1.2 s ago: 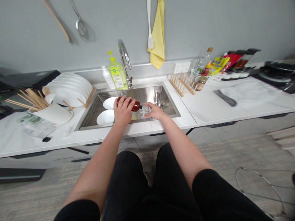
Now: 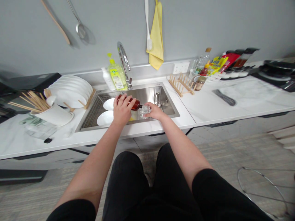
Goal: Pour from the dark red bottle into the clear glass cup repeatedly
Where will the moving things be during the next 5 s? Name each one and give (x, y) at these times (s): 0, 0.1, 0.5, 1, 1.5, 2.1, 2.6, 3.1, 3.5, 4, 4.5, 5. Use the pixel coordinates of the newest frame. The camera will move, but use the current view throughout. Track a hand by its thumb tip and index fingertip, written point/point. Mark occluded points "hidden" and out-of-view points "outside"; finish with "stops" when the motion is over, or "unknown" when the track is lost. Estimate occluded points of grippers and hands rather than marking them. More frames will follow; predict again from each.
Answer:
left hand: (130, 107)/(137, 100) (130, 107)/(137, 100) (131, 107)/(137, 99) (131, 105)/(138, 98) (132, 104)/(139, 98) (132, 104)/(139, 97) (133, 104)/(140, 97) stops

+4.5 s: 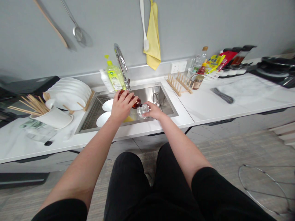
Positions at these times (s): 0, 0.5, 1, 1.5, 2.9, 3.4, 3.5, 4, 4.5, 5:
dark red bottle: (130, 99) (131, 99) (132, 98) (132, 98) (135, 95) (135, 95) (135, 96) (135, 95) (135, 95) (131, 96)
left hand: (132, 105)/(138, 98) (132, 104)/(139, 99) (133, 103)/(139, 98) (133, 103)/(140, 98) (137, 101)/(144, 99) (137, 100)/(142, 98) (137, 100)/(142, 98) (137, 100)/(143, 98) (136, 101)/(142, 97) (132, 100)/(138, 96)

